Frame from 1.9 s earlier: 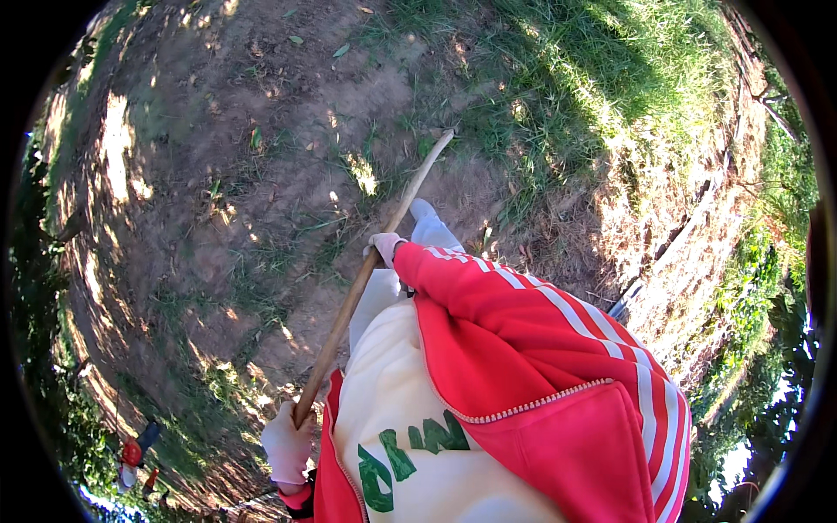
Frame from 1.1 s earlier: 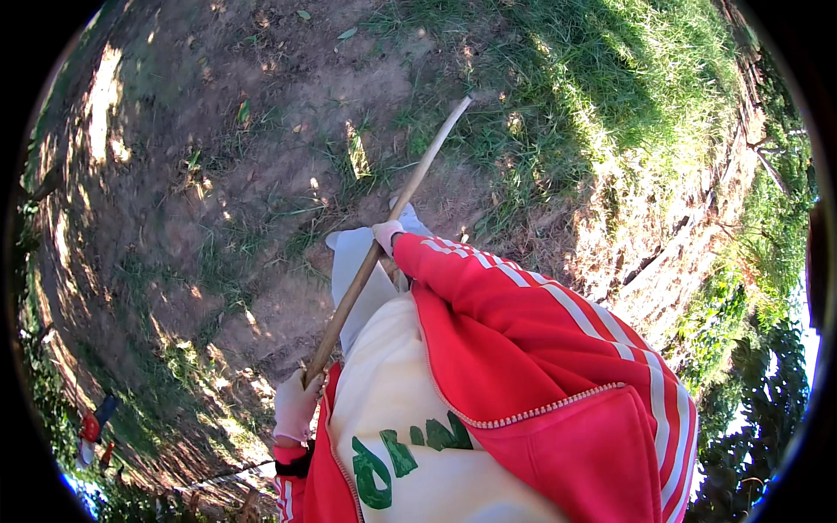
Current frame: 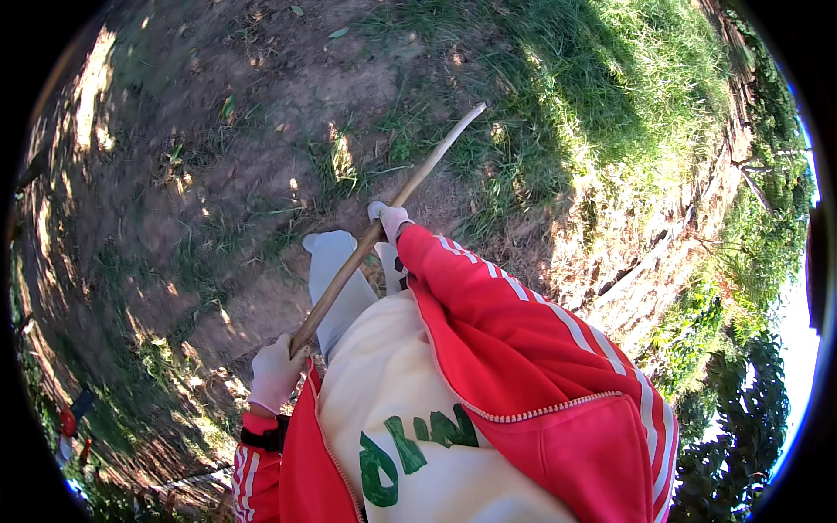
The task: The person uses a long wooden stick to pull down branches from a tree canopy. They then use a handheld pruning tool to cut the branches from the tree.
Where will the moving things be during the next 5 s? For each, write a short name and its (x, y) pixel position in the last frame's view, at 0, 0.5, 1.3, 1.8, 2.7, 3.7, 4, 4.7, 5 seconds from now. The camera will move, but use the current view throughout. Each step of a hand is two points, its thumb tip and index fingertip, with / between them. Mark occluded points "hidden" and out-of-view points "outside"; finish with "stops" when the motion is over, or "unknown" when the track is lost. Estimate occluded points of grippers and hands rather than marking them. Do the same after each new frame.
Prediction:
long wooden-handled hoe: (388, 213) (431, 185) (446, 171) (394, 213) (392, 204) (411, 211) (403, 209) (424, 204) (388, 231)
left hand: (306, 348)/(295, 349) (355, 295)/(346, 300) (376, 280)/(368, 279) (332, 349)/(323, 352) (337, 335)/(327, 341) (315, 346)/(303, 343) (320, 332)/(308, 328) (337, 318)/(325, 314) (309, 347)/(300, 345)
right hand: (376, 208)/(377, 214) (429, 166)/(431, 176) (443, 155)/(441, 165) (378, 214)/(381, 220) (379, 210)/(383, 215) (410, 187)/(410, 191) (412, 182)/(408, 193) (430, 179)/(427, 184) (393, 209)/(392, 214)

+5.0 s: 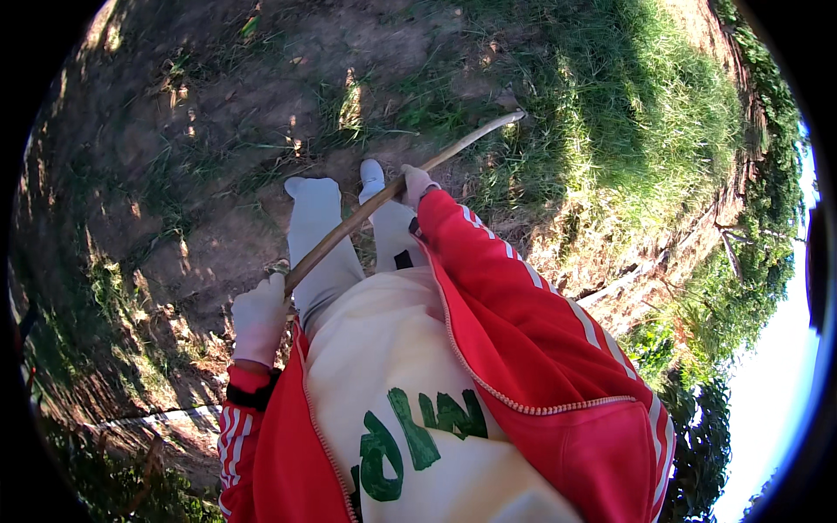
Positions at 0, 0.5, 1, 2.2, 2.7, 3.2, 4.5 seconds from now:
long wooden-handled hoe: (398, 186) (404, 192) (366, 202) (352, 206) (373, 216) (308, 267) (338, 280)
left hand: (286, 292)/(276, 288) (293, 303)/(278, 299) (273, 331)/(257, 327) (263, 387)/(242, 385) (292, 395)/(278, 393) (224, 440)/(213, 436) (269, 441)/(257, 431)
right hand: (400, 167)/(396, 173) (410, 170)/(404, 174) (364, 191)/(366, 192) (345, 184)/(341, 191) (361, 190)/(360, 192) (303, 221)/(306, 230) (330, 248)/(334, 250)

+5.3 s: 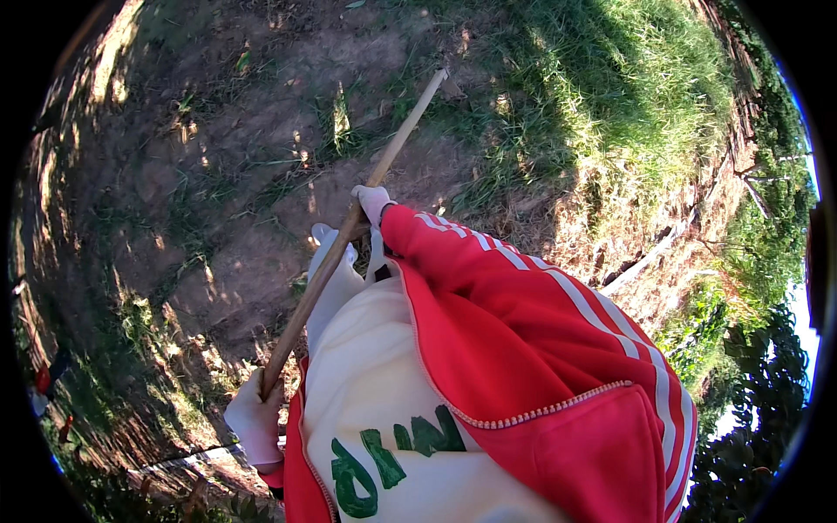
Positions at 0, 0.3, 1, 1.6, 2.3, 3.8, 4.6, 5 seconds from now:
long wooden-handled hoe: (357, 209) (323, 243) (345, 247) (346, 233) (298, 239) (360, 158) (369, 142) (369, 137)
left hand: (276, 388)/(260, 375) (243, 424)/(222, 405) (269, 415)/(259, 413) (251, 394)/(246, 390) (229, 401)/(216, 400) (254, 280)/(236, 275) (266, 243)/(251, 240) (266, 235)/(251, 230)
right hand: (349, 191)/(353, 200) (319, 225)/(319, 232) (342, 228)/(342, 234) (347, 216)/(349, 220) (298, 233)/(300, 239) (352, 158)/(353, 164) (363, 142)/(363, 149) (361, 144)/(360, 149)

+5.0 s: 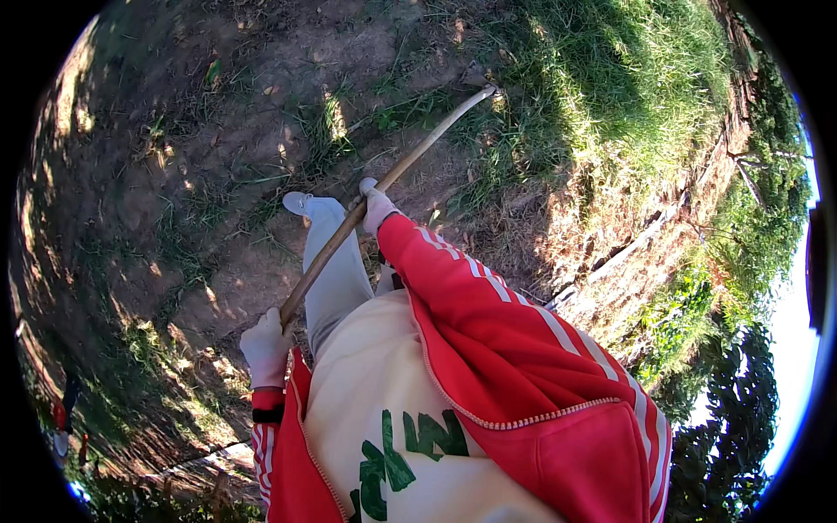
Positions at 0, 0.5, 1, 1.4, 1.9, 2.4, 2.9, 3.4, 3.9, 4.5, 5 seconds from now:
long wooden-handled hoe: (373, 194) (367, 183) (361, 201) (435, 130) (402, 173) (450, 120) (415, 165) (445, 135) (426, 163) (407, 176) (374, 234)
left hand: (290, 322)/(276, 321) (273, 305)/(260, 302) (268, 347)/(254, 348) (338, 258)/(326, 267) (331, 310)/(328, 322) (362, 262)/(358, 274) (353, 308)/(344, 309) (368, 273)/(362, 277) (364, 293)/(353, 295) (342, 335)/(334, 341) (303, 403)/(290, 408)
right hand: (360, 187)/(360, 193) (355, 179)/(354, 186) (336, 206)/(336, 209) (406, 132)/(400, 141) (377, 179)/(376, 185) (418, 132)/(417, 141) (395, 172)/(394, 177) (421, 142)/(421, 152) (404, 170)/(402, 177) (379, 180)/(379, 187) (365, 214)/(364, 215)

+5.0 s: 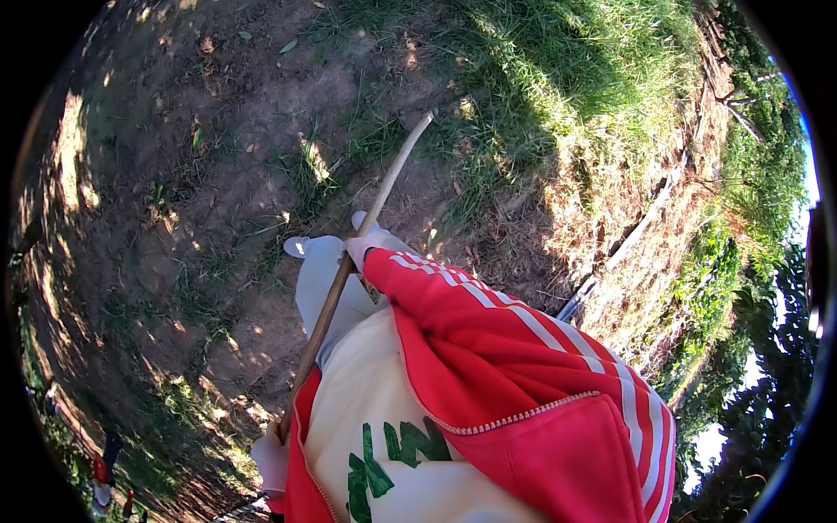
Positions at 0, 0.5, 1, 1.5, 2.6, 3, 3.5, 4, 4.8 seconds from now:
long wooden-handled hoe: (351, 258) (411, 208) (349, 250) (387, 223) (364, 251) (375, 243) (373, 260) (414, 244) (369, 280)
left hand: (295, 420)/(286, 427) (329, 352)/(310, 351) (271, 416)/(259, 413) (308, 366)/(289, 366) (273, 390)/(258, 389) (281, 373)/(271, 369) (285, 395)/(273, 390) (316, 363)/(301, 356) (283, 396)/(268, 393)
right hand: (347, 242)/(348, 244) (427, 166)/(425, 172) (351, 225)/(354, 227) (400, 188)/(399, 196) (376, 223)/(376, 229) (387, 214)/(388, 223) (384, 258)/(388, 249) (426, 212)/(425, 220) (375, 255)/(377, 262)

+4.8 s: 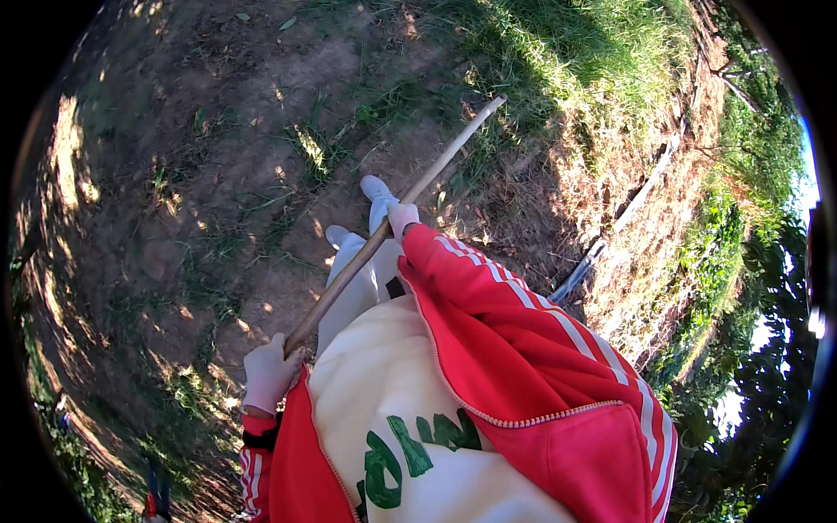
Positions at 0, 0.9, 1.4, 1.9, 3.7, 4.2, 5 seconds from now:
long wooden-handled hoe: (390, 221) (333, 262) (401, 216) (342, 256) (346, 268) (388, 210) (385, 189)
left hand: (301, 348)/(284, 347) (250, 416)/(236, 412) (318, 337)/(300, 335) (259, 420)/(253, 417) (286, 422)/(271, 424) (291, 364)/(276, 360) (259, 363)/(241, 356)
right hand: (392, 202)/(393, 212) (328, 240)/(331, 248) (403, 186)/(401, 194) (341, 229)/(342, 236) (347, 253)/(352, 252) (386, 187)/(386, 193) (361, 169)/(361, 179)

